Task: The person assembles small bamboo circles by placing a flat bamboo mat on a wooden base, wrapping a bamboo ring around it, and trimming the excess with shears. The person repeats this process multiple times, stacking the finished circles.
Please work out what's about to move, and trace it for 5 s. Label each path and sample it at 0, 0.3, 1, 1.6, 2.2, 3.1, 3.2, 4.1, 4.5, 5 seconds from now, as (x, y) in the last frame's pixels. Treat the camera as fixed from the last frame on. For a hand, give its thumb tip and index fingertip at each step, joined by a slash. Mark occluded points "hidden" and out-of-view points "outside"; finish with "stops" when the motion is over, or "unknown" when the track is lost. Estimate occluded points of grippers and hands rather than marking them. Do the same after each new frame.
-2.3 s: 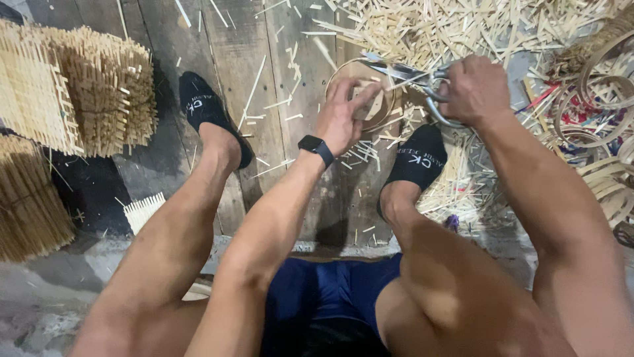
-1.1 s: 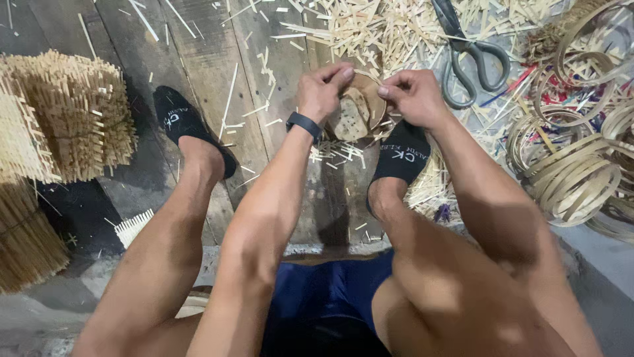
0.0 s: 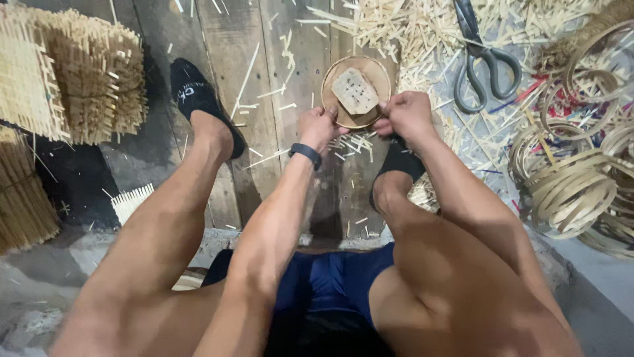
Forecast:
round wooden base with block handle: (356, 91) (376, 109) (413, 100) (344, 99) (306, 114) (306, 114) (306, 114) hidden hidden hidden
round woven bamboo tray: (357, 92) (368, 93) outside hidden hidden hidden hidden hidden hidden hidden
square woven bamboo mat: (25, 84) (25, 84) (25, 84) (25, 84) (23, 60) (185, 20) (315, 60) (343, 87) (336, 87) (342, 86)
left hand: (334, 102)/(338, 107) (353, 91)/(351, 84) outside (338, 73)/(329, 61) (82, 70)/(31, 62) (124, 25)/(123, 25) (273, 74)/(256, 49) (338, 128)/(336, 128) (319, 130)/(319, 130) (301, 129)/(305, 132)
right hand: (382, 100)/(385, 109) (373, 105)/(388, 93) (433, 102)/(426, 94) (389, 88)/(382, 93) (395, 96)/(389, 108) (419, 73)/(400, 79) (422, 70)/(399, 76) (376, 92)/(383, 87) (356, 94)/(364, 89) (502, 57)/(516, 41)

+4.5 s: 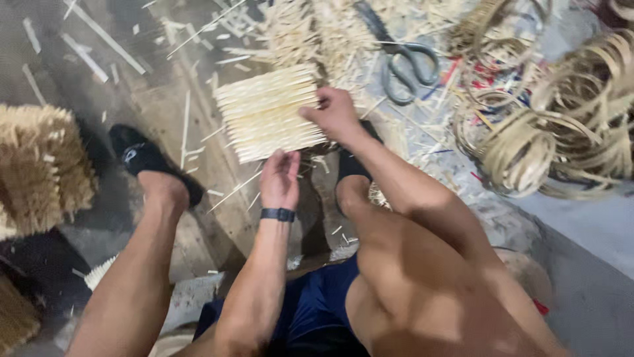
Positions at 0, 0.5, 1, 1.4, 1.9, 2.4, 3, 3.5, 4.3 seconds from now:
thin bamboo ring: hidden hidden hidden (459, 74) (490, 73) (376, 136) (311, 148) (278, 111) (294, 103)
left hand: (279, 153)/(280, 153) (260, 157)/(265, 159) (295, 177)/(296, 174) (310, 160)/(311, 155) (357, 135)/(356, 113) (312, 91)/(326, 88) (219, 63)/(260, 105) (219, 57)/(232, 76) (254, 91)/(252, 91)
right hand: (303, 111)/(310, 105) (424, 45)/(431, 29) (528, 32)/(532, 33) (475, 61)/(479, 57) (482, 73)/(485, 70) (345, 104)/(351, 84) (254, 111)/(263, 109) (297, 42)/(299, 76) (322, 84)/(326, 79)

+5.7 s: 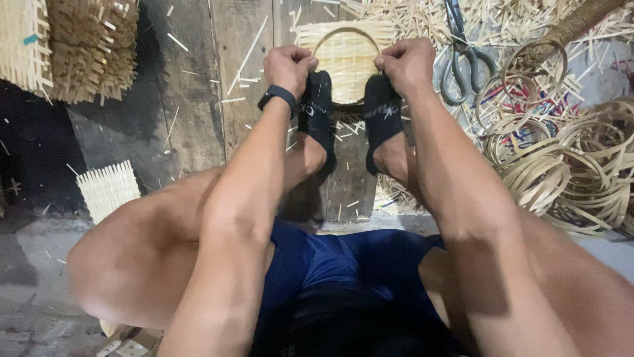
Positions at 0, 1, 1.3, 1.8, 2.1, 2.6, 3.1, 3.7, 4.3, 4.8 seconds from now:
large metal shears: (460, 47) (460, 47) (460, 47) (460, 47) (460, 47) (454, 74) (404, 69) (418, 69) (402, 65) (404, 66)
round wooden base with block handle: hidden hidden hidden (348, 75) (338, 60) (352, 63) (351, 69) (350, 73) (354, 78) (352, 80)
square woven bamboo mat: (346, 62) (355, 60) (351, 61) (362, 62) (362, 69) (377, 40) (371, 46) (366, 53) (371, 54) (367, 58)
thin bamboo ring: (347, 65) (348, 74) (350, 82) (351, 61) (345, 66) (352, 61) (348, 66) (346, 72) (351, 75) (348, 78)
left hand: (315, 59)/(309, 53) (354, 28)/(348, 32) (352, 35)/(345, 44) (347, 44)/(346, 30) (330, 100)/(330, 95) (364, 88)/(362, 48) (369, 89)/(347, 51) (356, 92)/(344, 52) (342, 101)/(365, 63) (356, 108)/(368, 77)
right hand: (378, 57)/(381, 52) (377, 75)/(376, 85) (373, 59)/(377, 77) (529, 25)/(541, 24) (463, 80)/(465, 76) (436, 109)/(454, 90) (404, 96)/(427, 85) (416, 92)/(436, 84) (408, 93)/(431, 85) (415, 84)/(432, 72)

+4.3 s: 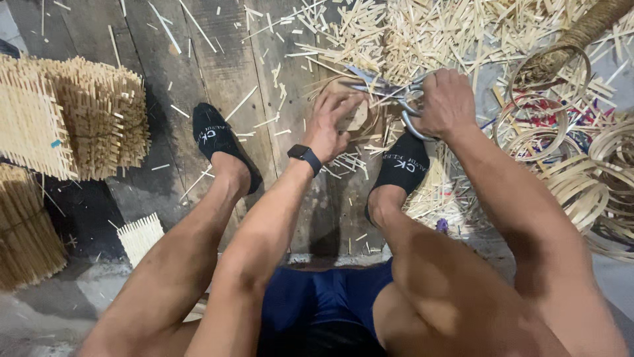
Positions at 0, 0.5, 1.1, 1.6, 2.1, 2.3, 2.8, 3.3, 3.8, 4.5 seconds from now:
large metal shears: (398, 92) (401, 93) (412, 88) (406, 93) (417, 84) (400, 96) (453, 70) stops
round wooden base with block handle: (352, 110) (350, 112) (336, 106) (339, 107) (341, 109) (343, 110) (342, 116) (324, 119) (317, 113) (331, 118)
square woven bamboo mat: (348, 107) (346, 110) (337, 103) (337, 106) (341, 107) (342, 107) (347, 112) (330, 122) (322, 115) (330, 117)
thin bamboo ring: (348, 107) (346, 110) (337, 103) (337, 106) (341, 107) (342, 107) (347, 112) (330, 122) (322, 115) (330, 117)
left hand: (343, 133)/(361, 95) (358, 137)/(365, 108) (350, 121)/(322, 89) (341, 125)/(332, 88) (357, 129)/(353, 94) (354, 132)/(355, 97) (327, 91)/(326, 85) (312, 93)/(311, 91) (305, 139)/(305, 137) (317, 134)/(312, 117)
right hand: (415, 112)/(439, 100) (421, 102)/(438, 87) (428, 104)/(447, 98) (420, 105)/(443, 89) (424, 106)/(450, 86) (416, 111)/(438, 91) (419, 97)/(439, 74) (346, 99)/(351, 106) (349, 105)/(351, 109) (368, 119)/(368, 117)

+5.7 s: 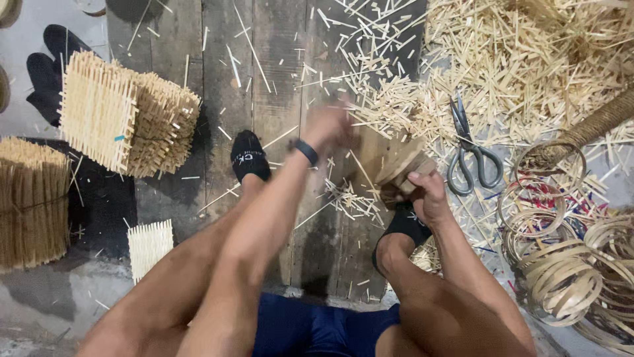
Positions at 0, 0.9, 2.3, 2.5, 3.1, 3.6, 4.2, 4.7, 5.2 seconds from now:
round wooden base with block handle: (408, 167) (374, 153) hidden hidden hidden hidden hidden hidden hidden
square woven bamboo mat with blue tag: (97, 114) (106, 108) (256, 106) stops
square woven bamboo mat: hidden hidden (363, 158) (362, 161) (347, 158) (363, 171) stops
thin bamboo ring: (550, 172) (550, 172) (550, 172) (550, 172) (550, 172) (545, 180) (396, 241) (378, 182) (361, 174)
left hand: (354, 123)/(350, 114) (135, 116)/(127, 116) (353, 195)/(349, 178) (336, 162)/(330, 155) (316, 164)/(309, 155) (298, 134)/(286, 116) (367, 96)/(370, 154) (338, 100)/(350, 128) (346, 107)/(340, 122)
right hand: (415, 174)/(405, 163) (403, 168)/(398, 172) (391, 165)/(395, 163) (390, 166)/(394, 162) (449, 166)/(456, 160) (523, 178)/(524, 176) (380, 168)/(384, 162) (374, 129)/(393, 104) (408, 120)/(401, 149)

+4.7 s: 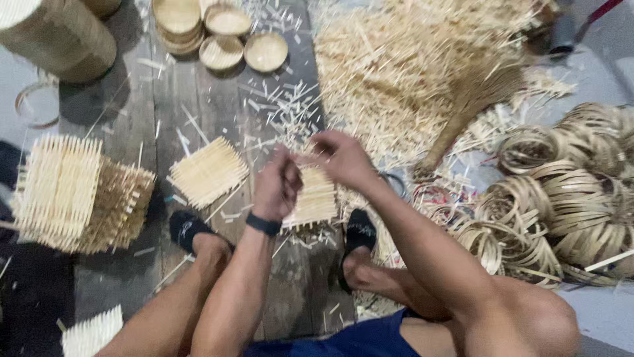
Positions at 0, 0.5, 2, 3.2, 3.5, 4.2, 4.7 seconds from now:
square woven bamboo mat: (311, 196) (311, 196) (311, 196) (311, 189) (310, 189) (307, 192) (324, 190)
thin bamboo ring: (319, 188) (306, 188) (303, 195) (309, 198) (310, 198) (310, 200) (326, 192)
left hand: (277, 145)/(290, 164) (283, 153)/(281, 164) (277, 198)/(274, 194) (306, 177)/(303, 171) (308, 179)/(306, 174) (308, 174)/(305, 178) (323, 204)/(325, 192)
right hand: (307, 161)/(316, 144) (328, 151)/(330, 172) (327, 187)/(329, 183) (318, 205)/(320, 218) (305, 225)/(307, 239) (323, 186)/(329, 196) (415, 179)/(423, 173)

